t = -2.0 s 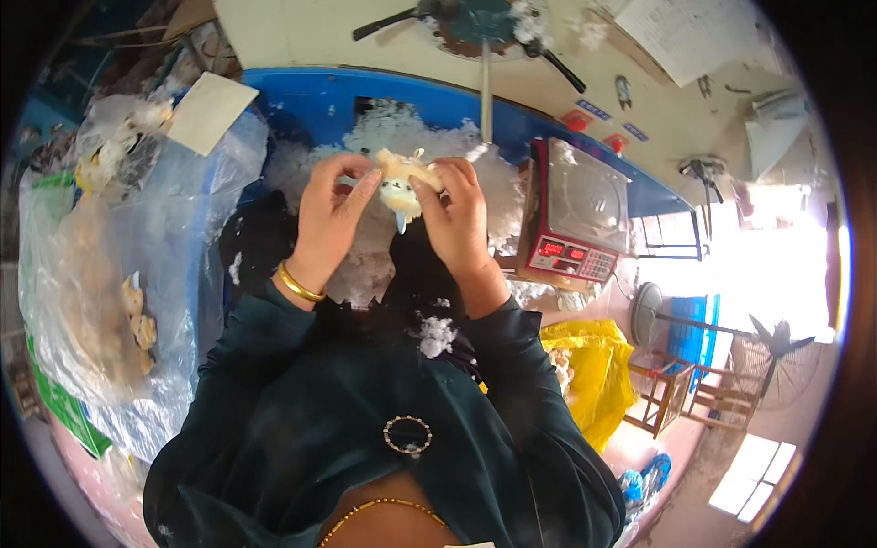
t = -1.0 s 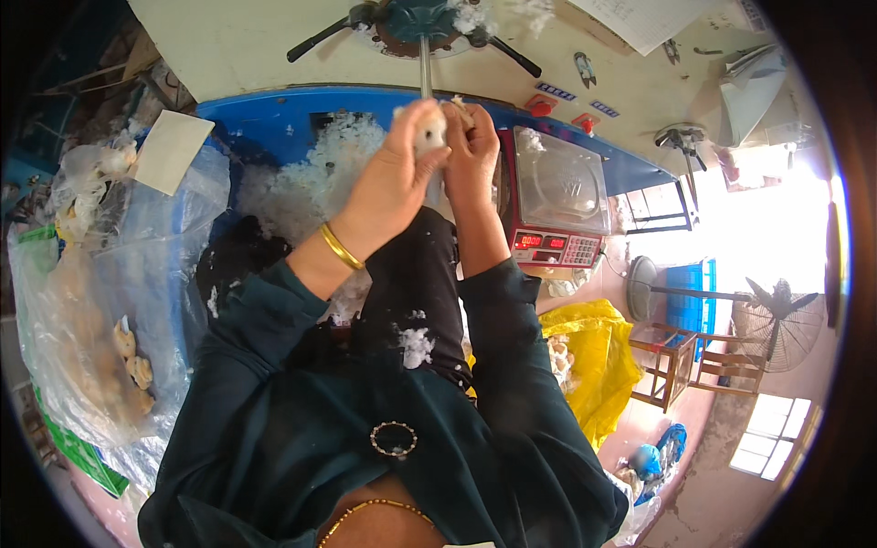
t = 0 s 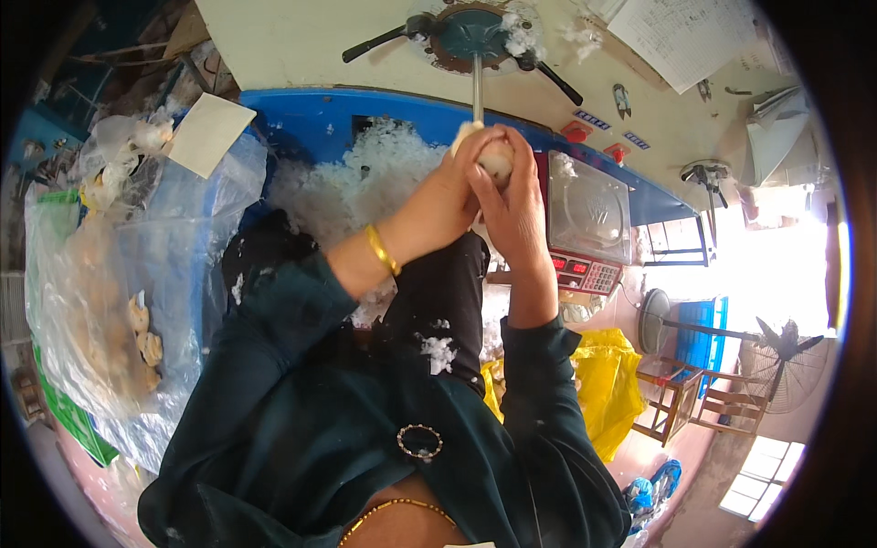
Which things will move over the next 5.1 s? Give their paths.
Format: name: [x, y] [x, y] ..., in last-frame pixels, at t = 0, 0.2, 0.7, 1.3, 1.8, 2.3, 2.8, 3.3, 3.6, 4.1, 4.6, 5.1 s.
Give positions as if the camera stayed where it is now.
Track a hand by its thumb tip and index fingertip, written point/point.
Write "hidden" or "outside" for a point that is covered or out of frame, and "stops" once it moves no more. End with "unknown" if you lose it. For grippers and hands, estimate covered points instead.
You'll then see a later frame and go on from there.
cream and tan plush toy head: [491, 158] [481, 141] [548, 232] hidden hidden hidden hidden hidden hidden hidden hidden hidden
cream and tan plush toy head: [138, 314] [138, 314] [138, 314] [213, 219] [416, 237] [471, 112] [485, 160] [494, 161] [478, 152] [469, 178] hidden hidden
cream and tan plush toy head: [149, 348] [149, 348] [149, 348] [149, 348] [149, 348] [149, 348] [149, 348] [149, 348] [149, 348] [149, 348] [149, 348] [152, 319]
left hand: [478, 180]/[498, 129] [473, 182]/[495, 125] [367, 223]/[355, 173] [222, 232]/[213, 219] [406, 210]/[414, 207] [462, 94]/[460, 100] [492, 183]/[493, 125] [493, 181]/[503, 124] [471, 177]/[488, 123] [470, 211]/[471, 138] [322, 235]/[311, 207] [157, 311]/[154, 319]
right hand: [475, 158]/[506, 126] [458, 158]/[496, 119] [538, 238]/[558, 214] [450, 241]/[449, 232] [433, 203]/[434, 200] [483, 83]/[482, 100] [505, 131]/[494, 135] [532, 135]/[500, 134] [455, 163]/[495, 122] [467, 185]/[484, 154] [563, 297]/[572, 280] [516, 273]/[519, 259]

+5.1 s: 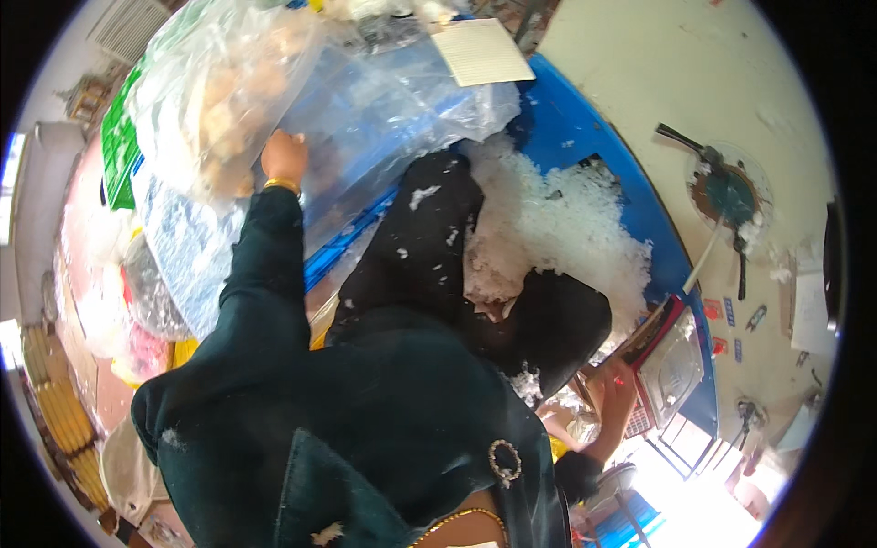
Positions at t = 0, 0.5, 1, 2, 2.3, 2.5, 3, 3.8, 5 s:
cream and tan plush toy head: [293, 141] [629, 272] [696, 272] [699, 290] [708, 299] [703, 306] [681, 286] hidden hidden
cream and tan plush toy head: hidden hidden hidden hidden hidden hidden hidden [425, 126] [676, 248]
left hand: [300, 138]/[289, 142] [592, 238]/[597, 240] [682, 242]/[680, 246] [660, 289]/[695, 257] [677, 306]/[705, 275] [666, 296]/[704, 274] [591, 273]/[622, 219] [425, 126]/[427, 129] [686, 236]/[680, 232]
right hand: [605, 370]/[613, 362] [590, 271]/[608, 264] [693, 256]/[684, 260] [696, 278]/[684, 264] [711, 298]/[698, 278] [668, 285]/[706, 276] [658, 285]/[694, 280] [601, 370]/[611, 358] [695, 246]/[686, 247]

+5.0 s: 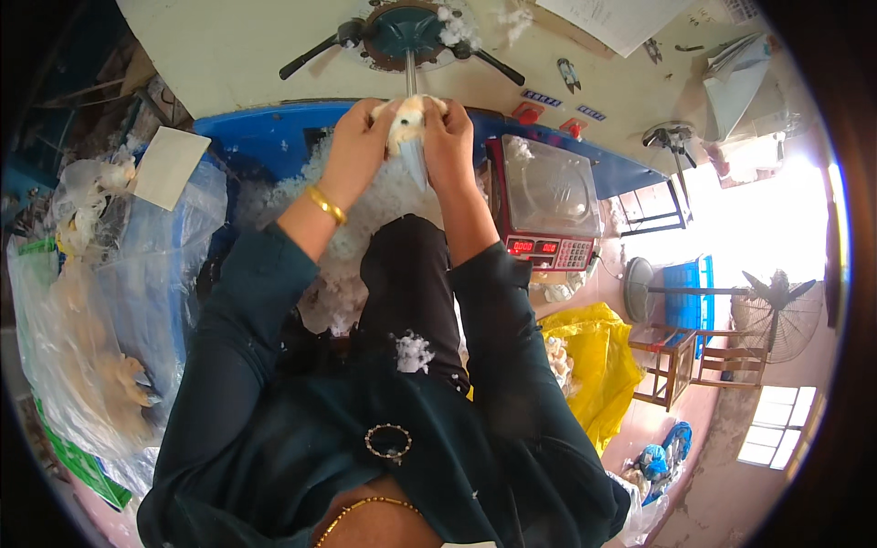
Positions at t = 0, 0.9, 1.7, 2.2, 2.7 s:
cream and tan plush toy head: [408, 125] [431, 161] [463, 182] hidden hidden
clear plastic bag of plush skins: [82, 336] [82, 336] [82, 336] [65, 363] [83, 362]
bunch of unstuffed tan plush skins: hidden hidden [121, 376] [129, 384] [134, 289]
left hand: [397, 109]/[396, 110] [432, 187]/[437, 129] [193, 259]/[189, 254] [85, 386]/[84, 386] [136, 297]/[125, 281]
right hand: [425, 101]/[422, 110] [466, 133]/[444, 129] [460, 197]/[474, 160] [582, 315]/[593, 295] [555, 279]/[566, 268]

